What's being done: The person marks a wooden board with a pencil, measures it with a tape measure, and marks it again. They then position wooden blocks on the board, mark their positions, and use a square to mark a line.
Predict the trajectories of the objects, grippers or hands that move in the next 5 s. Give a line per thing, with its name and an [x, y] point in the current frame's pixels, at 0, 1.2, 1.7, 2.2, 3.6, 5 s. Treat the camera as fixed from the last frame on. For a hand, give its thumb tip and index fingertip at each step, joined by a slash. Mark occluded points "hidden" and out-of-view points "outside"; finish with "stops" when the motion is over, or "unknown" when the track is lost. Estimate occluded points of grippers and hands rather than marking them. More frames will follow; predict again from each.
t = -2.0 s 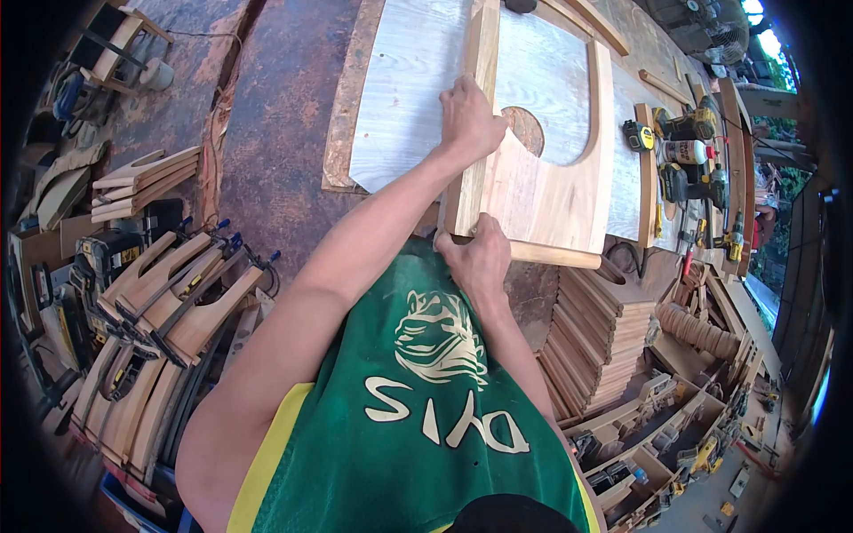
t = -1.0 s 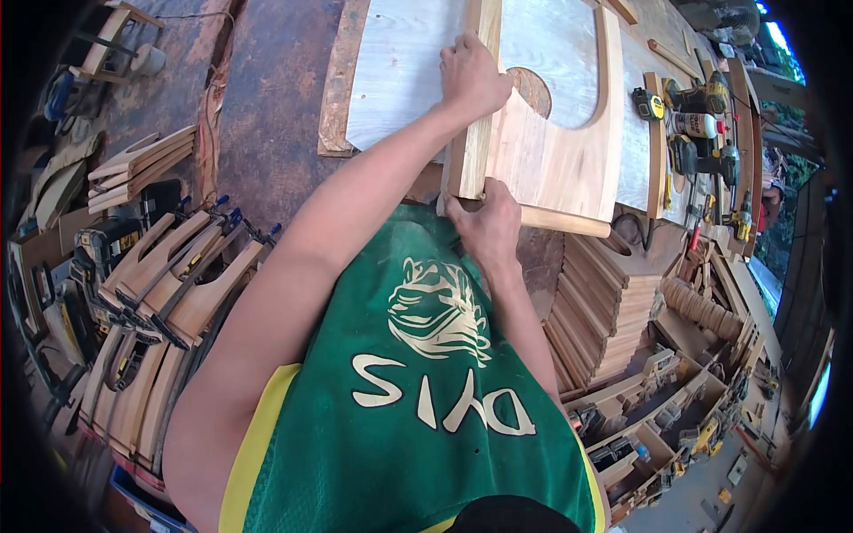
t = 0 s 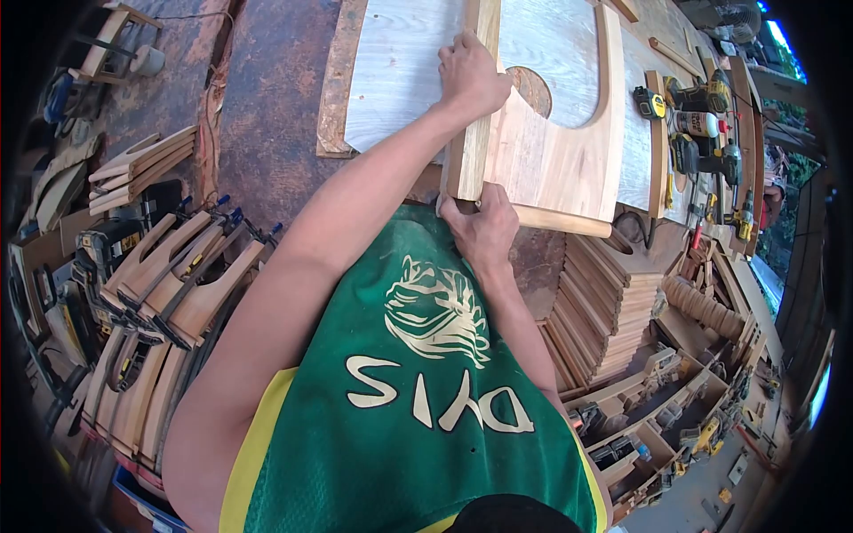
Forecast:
pencil: hidden hidden hidden hidden [569, 175] [523, 146]
left hand: [500, 76]/[464, 36] [505, 80]/[453, 37] [461, 96]/[442, 79] [436, 155]/[443, 126] [500, 61]/[475, 35] [495, 60]/[471, 37]
right hand: [450, 199]/[474, 192] [449, 198]/[476, 187] [443, 196]/[470, 181] [444, 201]/[469, 189] [610, 165]/[567, 150] [522, 129]/[517, 137]

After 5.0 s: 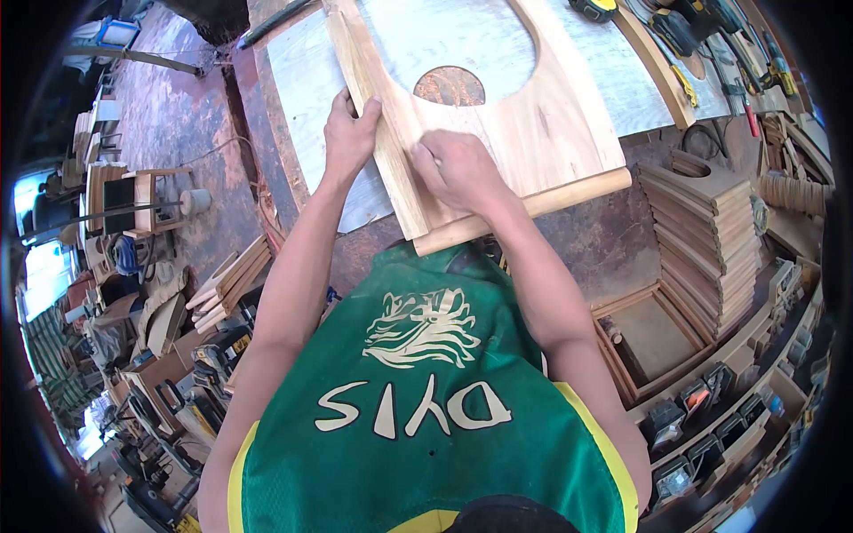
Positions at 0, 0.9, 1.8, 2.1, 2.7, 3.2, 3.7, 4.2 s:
long wooden strip: [376, 120] [375, 119] [373, 111] [369, 122] [375, 90] stops
pencil: [435, 160] [432, 150] [647, 241] [719, 140] hidden hidden hidden hidden
yellow combination square: [677, 75] [677, 75] [677, 75] [677, 75] [673, 76] [687, 88] [739, 102] [623, 77]
left hand: [376, 97]/[355, 88] [374, 99]/[355, 90] [385, 101]/[357, 94] [381, 109]/[333, 106] [545, 223]/[509, 210] [610, 147]/[557, 122] [679, 155]/[667, 131] [566, 78]/[550, 57]
right hand: [417, 148]/[427, 154] [416, 151]/[429, 155] [684, 230]/[666, 246] [731, 136]/[718, 139] [673, 76]/[685, 79] [691, 92]/[694, 88] [734, 113]/[728, 98] [620, 79]/[618, 77]

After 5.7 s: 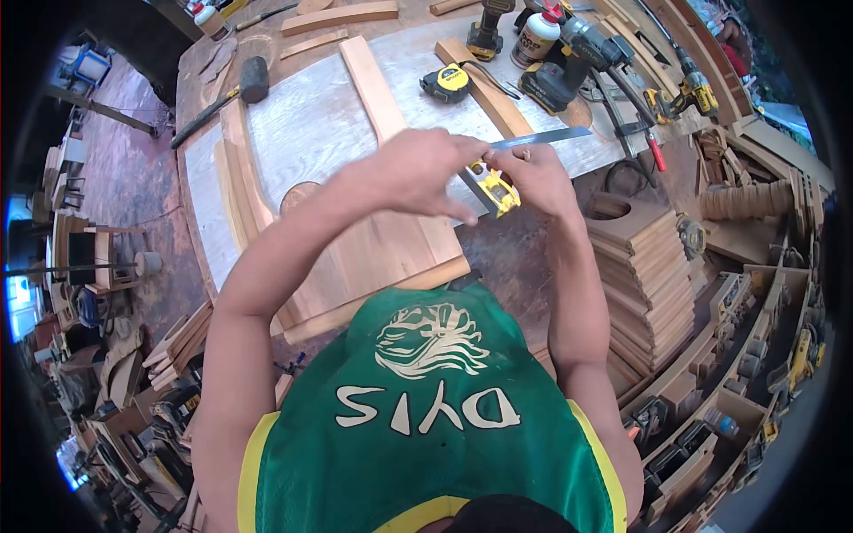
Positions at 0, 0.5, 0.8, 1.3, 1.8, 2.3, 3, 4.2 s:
pencil: hidden hidden [462, 143] [491, 167] [519, 192] [546, 218] [438, 213] [417, 212]
yellow combination square: [504, 167] [450, 148] [459, 158] [456, 150] [465, 149] stops
left hand: [467, 194]/[479, 162] [432, 149]/[445, 154] [420, 144]/[404, 138] [441, 169]/[447, 130] [451, 169]/[459, 127] stops
right hand: [488, 156]/[494, 175] [500, 166]/[499, 166] [488, 144]/[487, 151] [463, 145]/[471, 155] [507, 141]/[514, 142] [587, 194]/[566, 185] [430, 203]/[433, 198] [414, 202]/[415, 196]

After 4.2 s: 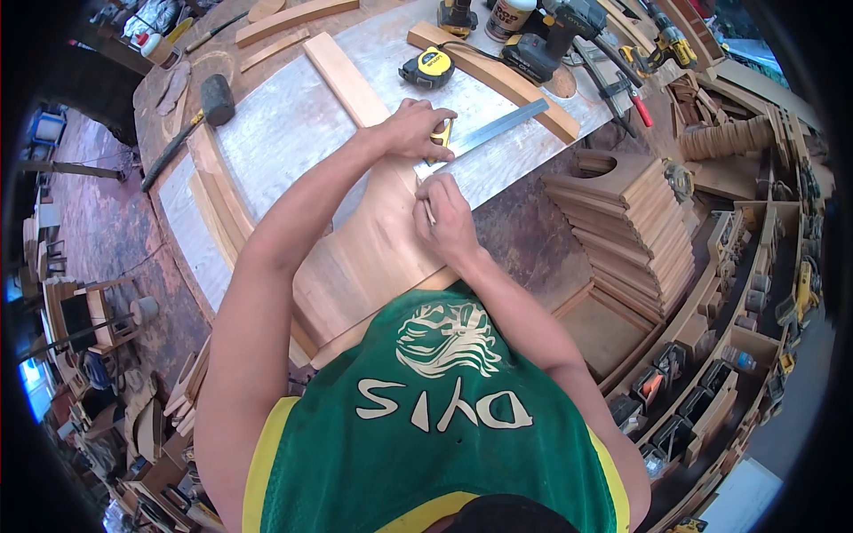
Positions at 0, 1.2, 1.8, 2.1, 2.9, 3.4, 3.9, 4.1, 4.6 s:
long wooden strip: [224, 240] [232, 249] [379, 181] [406, 169] [410, 174] stops
pencil: [429, 212] hidden [493, 252] [491, 241] [496, 243] [496, 245] stops
yellow combination square: [461, 139] [295, 166] stops
thick wooden block: [498, 77] [497, 71] [562, 96] stops
left hand: [449, 160]/[452, 117] [237, 241]/[205, 257] [379, 158]/[345, 167] [399, 148]/[349, 154] [405, 153]/[353, 157] [403, 153]/[355, 158] [405, 153]/[354, 155] [402, 152]/[355, 154] [398, 145]/[362, 151]
right hand: [422, 201]/[423, 195] [549, 112]/[562, 93] [478, 282]/[477, 231] [475, 259]/[473, 224] [478, 256]/[478, 234] [478, 255]/[477, 238] [483, 249]/[483, 239] stops

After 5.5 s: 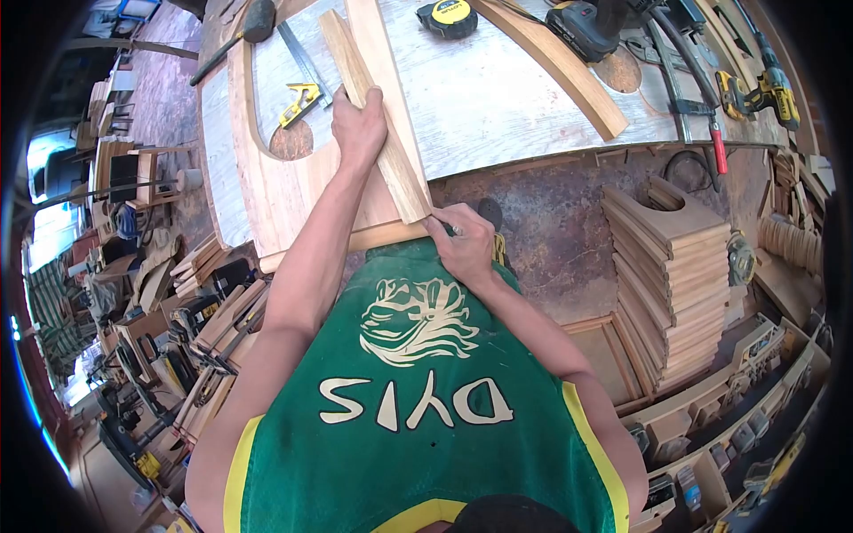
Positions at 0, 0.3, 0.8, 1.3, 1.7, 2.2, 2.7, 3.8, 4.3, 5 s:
pencil: [445, 225] [445, 225] [444, 223] [442, 228] [441, 229] [440, 230] [439, 228] [467, 137] [379, 59] [468, 232]
right hand: [430, 220]/[433, 208] [430, 220]/[433, 209] [430, 222]/[435, 208] [427, 224]/[433, 207] [430, 221]/[434, 209] [431, 220]/[433, 212] [430, 220]/[432, 211] [476, 106]/[458, 120] [363, 57]/[369, 53] [454, 229]/[466, 229]

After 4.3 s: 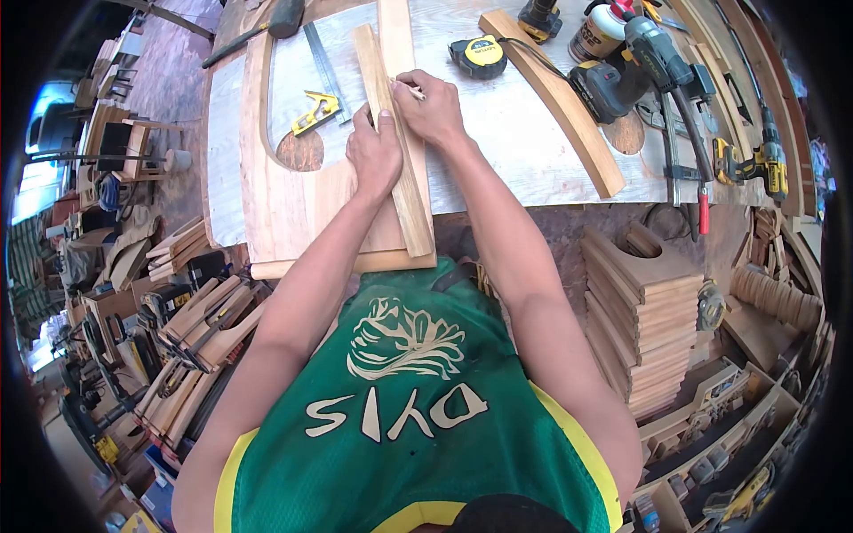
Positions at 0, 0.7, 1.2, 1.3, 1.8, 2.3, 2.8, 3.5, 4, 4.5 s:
long wooden strip: [396, 141] [397, 144] [395, 148] [390, 146] [377, 142] [391, 137] [393, 132] [397, 133] stops
pencil: [409, 89] [473, 275] [433, 213] [434, 210] hidden hidden hidden hidden hidden hidden
left hand: [384, 113]/[368, 105] [388, 115]/[367, 102] [397, 117]/[372, 93] [404, 115]/[380, 85] [385, 164]/[394, 105] [386, 164]/[407, 100] [383, 145]/[409, 109] [388, 146]/[411, 116] [388, 156]/[405, 112] [391, 160]/[404, 115]
right hand: [396, 85]/[400, 80] [462, 271]/[471, 272] [405, 227]/[435, 217] [404, 227]/[437, 218] [403, 217]/[434, 227] [318, 248]/[333, 241] [354, 165]/[357, 148] [334, 145]/[349, 124] [357, 185]/[368, 174] [350, 256]/[355, 244]

